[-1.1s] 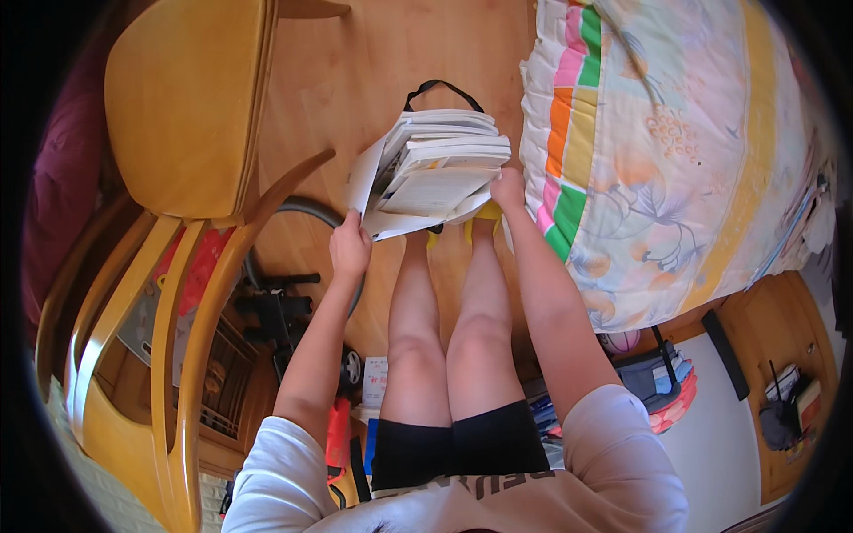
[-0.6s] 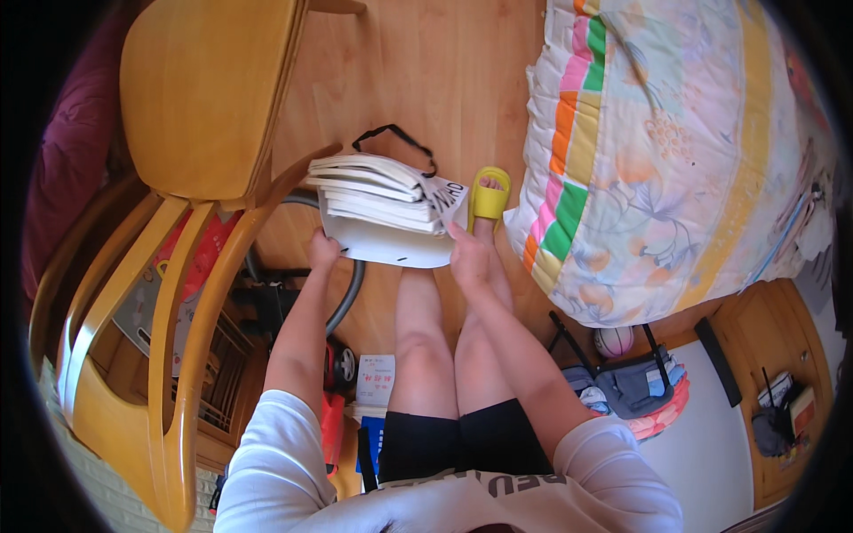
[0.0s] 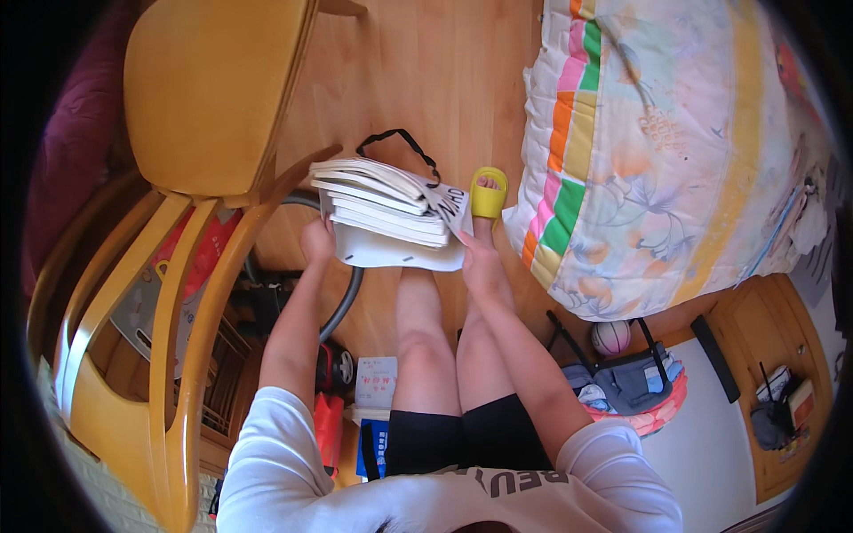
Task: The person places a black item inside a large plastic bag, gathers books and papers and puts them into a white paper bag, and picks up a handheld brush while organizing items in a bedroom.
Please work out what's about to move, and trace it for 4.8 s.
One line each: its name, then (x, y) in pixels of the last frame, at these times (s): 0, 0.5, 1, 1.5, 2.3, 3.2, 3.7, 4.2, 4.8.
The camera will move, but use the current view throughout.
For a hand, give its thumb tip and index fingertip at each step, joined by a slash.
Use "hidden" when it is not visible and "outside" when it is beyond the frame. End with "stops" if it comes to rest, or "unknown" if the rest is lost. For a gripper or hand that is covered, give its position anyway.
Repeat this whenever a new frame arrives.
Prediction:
white paper bag filled with books: (392, 213) (446, 296) outside outside outside outside outside outside outside
left hand: (329, 218)/(324, 226) (362, 316)/(356, 328) outside/(434, 524) (424, 528)/(426, 520) outside outside outside outside outside
right hand: (472, 246)/(462, 233) (554, 310)/(546, 297) (616, 502)/(617, 498) outside outside outside outside outside outside

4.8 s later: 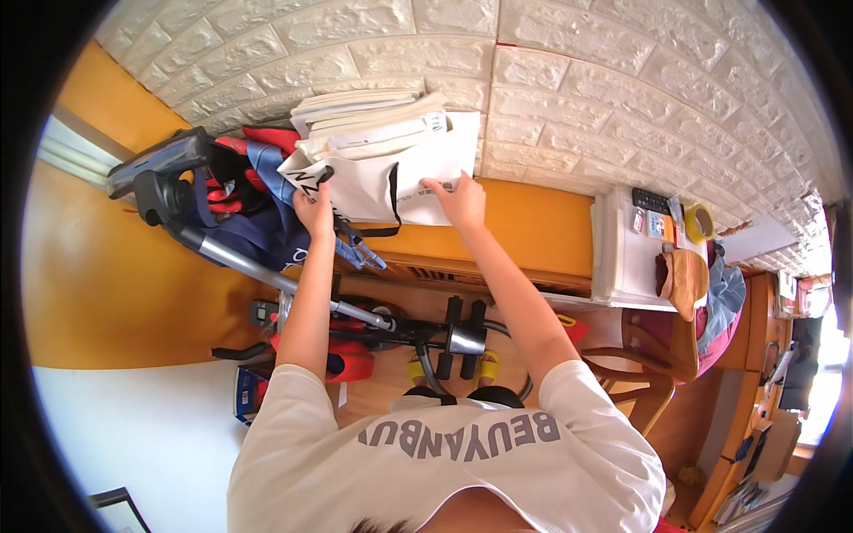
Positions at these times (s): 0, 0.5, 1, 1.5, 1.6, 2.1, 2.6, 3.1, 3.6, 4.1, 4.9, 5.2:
white paper bag filled with books: (381, 157) (386, 161) (385, 167) (385, 167) (385, 167) (393, 157) (391, 161) (394, 156) (400, 156) (416, 159) stops
left hand: (327, 179)/(315, 177) (381, 212)/(317, 196) (388, 237)/(329, 218) (382, 252)/(323, 243) (386, 254)/(333, 243) (402, 176)/(385, 164) (363, 192)/(334, 178) (359, 197)/(348, 187) (356, 199)/(334, 178) (362, 202)/(299, 189) (322, 292)/(323, 298) (348, 292)/(356, 308)
right hand: (426, 184)/(452, 175) (450, 223)/(497, 184) (436, 240)/(490, 201) (444, 239)/(511, 197) (444, 237)/(505, 195) (428, 160)/(436, 150) (433, 158)/(464, 111) (403, 132)/(402, 91) (454, 156)/(460, 100) (465, 214)/(491, 192) (534, 264)/(536, 248) (534, 373)/(550, 363)

